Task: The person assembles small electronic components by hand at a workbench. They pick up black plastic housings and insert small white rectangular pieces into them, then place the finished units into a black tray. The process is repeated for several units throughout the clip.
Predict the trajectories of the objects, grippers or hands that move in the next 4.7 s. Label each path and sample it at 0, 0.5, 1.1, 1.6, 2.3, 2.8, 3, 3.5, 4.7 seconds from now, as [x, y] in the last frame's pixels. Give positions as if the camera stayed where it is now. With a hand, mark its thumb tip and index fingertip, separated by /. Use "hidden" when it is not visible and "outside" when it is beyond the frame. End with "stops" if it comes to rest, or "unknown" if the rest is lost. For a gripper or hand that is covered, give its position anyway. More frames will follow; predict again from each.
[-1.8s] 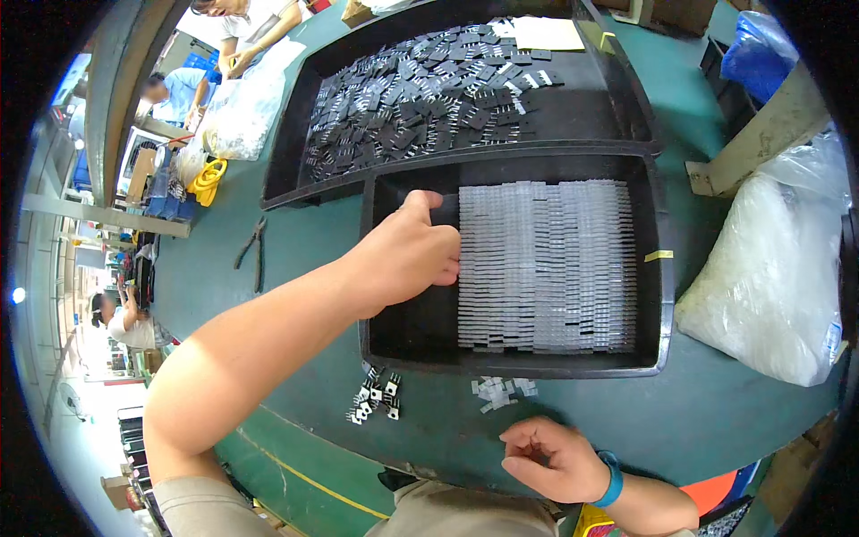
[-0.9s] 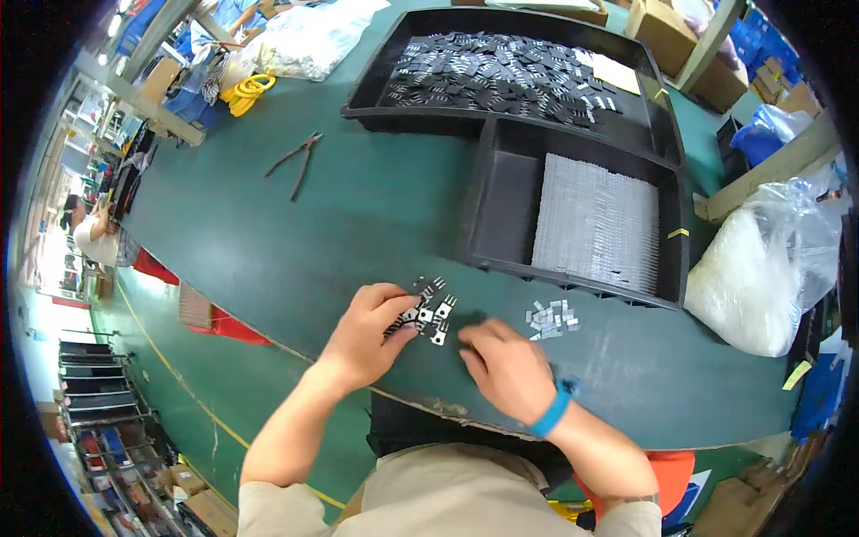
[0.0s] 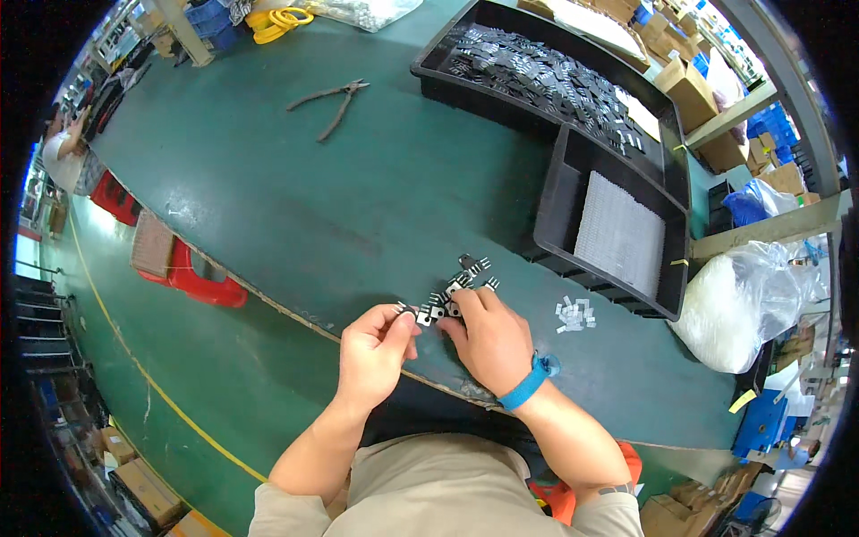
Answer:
stack of black three-pin components: [405, 311] [454, 336] [463, 351] [455, 334] [468, 353] [425, 328] [422, 321] [449, 334] [424, 321]
left hand: [410, 315]/[415, 325] [454, 348]/[451, 353] [456, 359]/[455, 356] [452, 350]/[450, 347] [465, 362]/[461, 353] [419, 339]/[424, 335] [418, 331]/[423, 328] [446, 344]/[446, 334] [423, 332]/[425, 327]
right hand: [447, 324]/[458, 298] [467, 342]/[465, 334] [466, 361]/[468, 344] [489, 344]/[487, 333] [477, 357]/[468, 347] [461, 328]/[471, 315] [455, 319]/[464, 309] [461, 341]/[456, 332] [464, 342]/[469, 325]

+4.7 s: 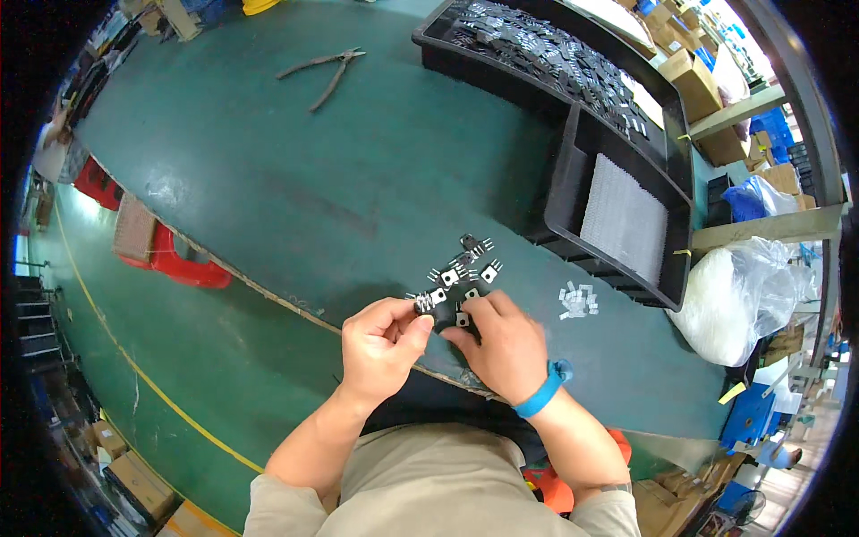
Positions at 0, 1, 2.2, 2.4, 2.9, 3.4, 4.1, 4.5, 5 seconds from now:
stack of black three-pin components: [423, 306] [424, 316] [507, 341] [513, 346] [525, 344] [538, 353] [539, 368] stops
small translucent white sleeve: hidden hidden hidden hidden [581, 317] [569, 331] [549, 356] stops
left hand: [422, 318]/[424, 312] [426, 330]/[422, 315] [509, 359]/[504, 339] [510, 362]/[507, 343] [521, 365]/[518, 348] [532, 370]/[536, 349] [531, 388]/[538, 359] stops
right hand: [463, 328]/[470, 310] [478, 318]/[490, 303] [520, 356]/[521, 348] [523, 362]/[524, 353] [576, 326]/[583, 318] [568, 339]/[575, 334] [558, 360]/[560, 356] stops

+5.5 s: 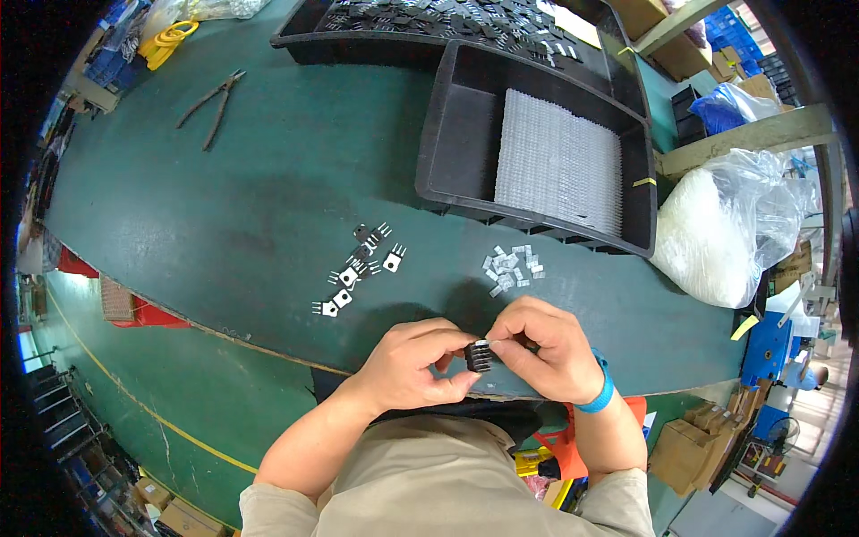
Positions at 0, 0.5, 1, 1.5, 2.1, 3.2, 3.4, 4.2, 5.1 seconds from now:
small translucent white sleeve: hidden hidden hidden hidden hidden hidden [507, 292] [494, 349] hidden
right hand: [498, 346]/[497, 341] [509, 352]/[496, 339] [502, 298]/[499, 289] [508, 319]/[509, 309] [508, 340]/[505, 325] [521, 349]/[510, 337] [514, 307]/[514, 295] [502, 353]/[507, 344] [526, 304]/[528, 291]

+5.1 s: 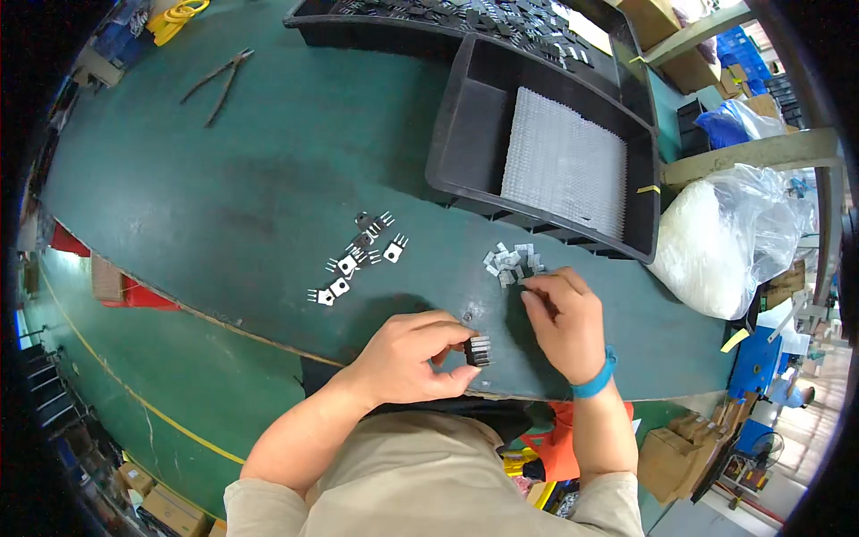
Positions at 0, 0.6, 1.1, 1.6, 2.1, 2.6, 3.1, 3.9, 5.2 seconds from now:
stack of black three-pin components: [478, 350] [476, 349] [477, 348] [477, 348] [477, 347] [478, 345] [477, 346] [481, 339] [476, 333]
small translucent white sleeve: hidden [510, 292] [496, 343] hidden hidden hidden hidden hidden hidden
small translucent white sleeve: hidden hidden [496, 284] [496, 284] [498, 283] [505, 332] [486, 352] hidden hidden
left hand: [468, 371]/[473, 338] [466, 368]/[470, 338] [467, 367]/[471, 335] [467, 368]/[471, 336] [469, 367]/[468, 337] [469, 365]/[471, 335] [467, 367]/[471, 336] [473, 359]/[472, 327] [471, 351]/[466, 323]
right hand: [523, 303]/[527, 289] [516, 303]/[522, 296] [505, 349]/[511, 338] [509, 356]/[504, 340] [508, 297]/[512, 284] [507, 341]/[515, 328] [505, 361]/[497, 351] [500, 365]/[510, 345] [514, 290]/[522, 289]

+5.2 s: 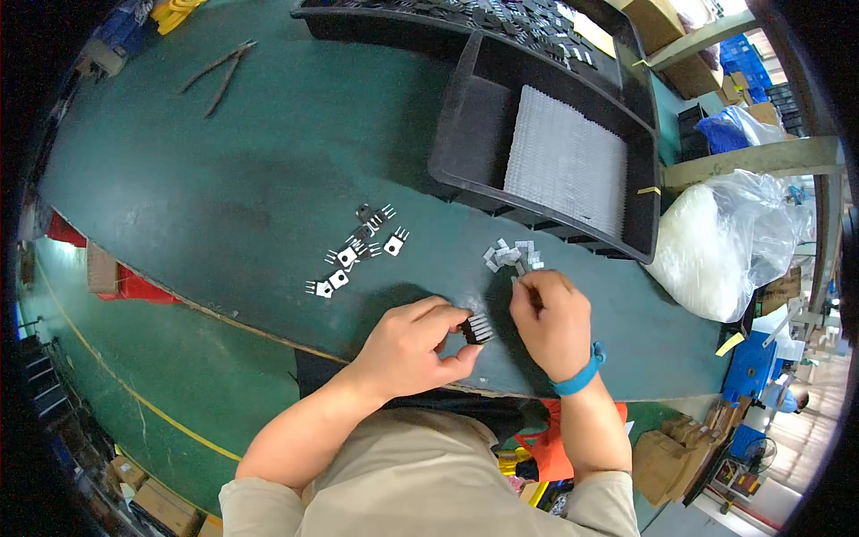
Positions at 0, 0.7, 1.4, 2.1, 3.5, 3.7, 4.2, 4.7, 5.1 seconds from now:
stack of black three-pin components: [476, 329] [476, 330] [473, 326] [478, 334] [487, 258] [506, 109] hidden hidden hidden
small translucent white sleeve: [515, 278] [488, 338] hidden hidden hidden hidden hidden hidden hidden
left hand: [471, 347]/[466, 318] [468, 352]/[467, 321] [468, 348]/[462, 320] [467, 356]/[475, 314] [469, 273]/[495, 238] [493, 117]/[508, 93] [479, 103]/[479, 87] [464, 90]/[464, 85] [464, 80]/[465, 67]
right hand: [514, 287]/[523, 286] [502, 345]/[500, 340] [510, 356]/[506, 341] [481, 358]/[477, 309] [505, 376]/[529, 286] [474, 381]/[466, 320] [473, 385]/[459, 335] [472, 388]/[462, 344] [473, 388]/[464, 347]

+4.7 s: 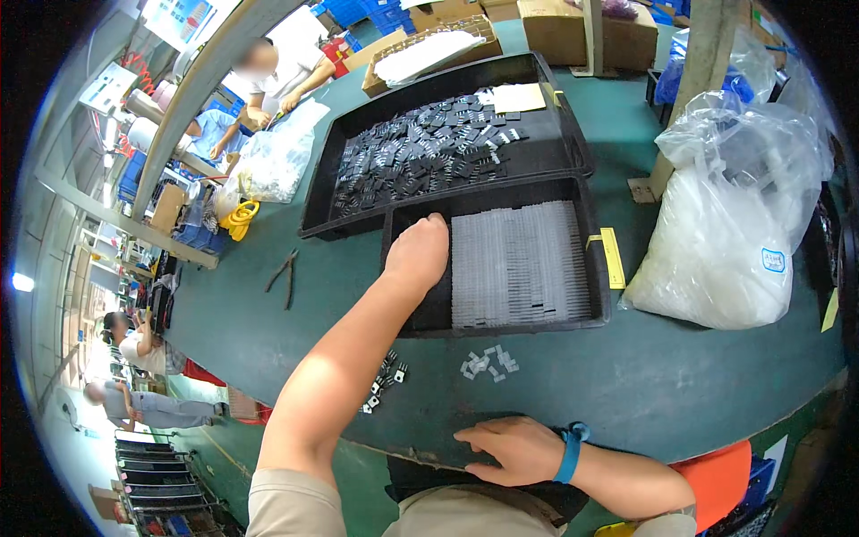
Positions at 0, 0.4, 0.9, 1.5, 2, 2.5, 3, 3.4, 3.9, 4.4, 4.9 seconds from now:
left hand: [430, 238]/[429, 234] [426, 230]/[421, 220] [440, 238]/[428, 222] [442, 238]/[430, 229] [440, 236]/[436, 237] [444, 240]/[437, 241] [444, 239]/[437, 239] [440, 243]/[437, 242] [435, 240]/[439, 232] [352, 264]/[354, 250] [365, 394]/[364, 380]
right hand: [470, 469]/[458, 436] [470, 469]/[458, 438] [471, 468]/[460, 439] [472, 468]/[462, 440] [472, 468]/[463, 439] [474, 467]/[463, 439] [476, 467]/[463, 440] [475, 468]/[463, 440] [475, 467]/[464, 439] [478, 464]/[466, 437] [430, 402]/[430, 382]

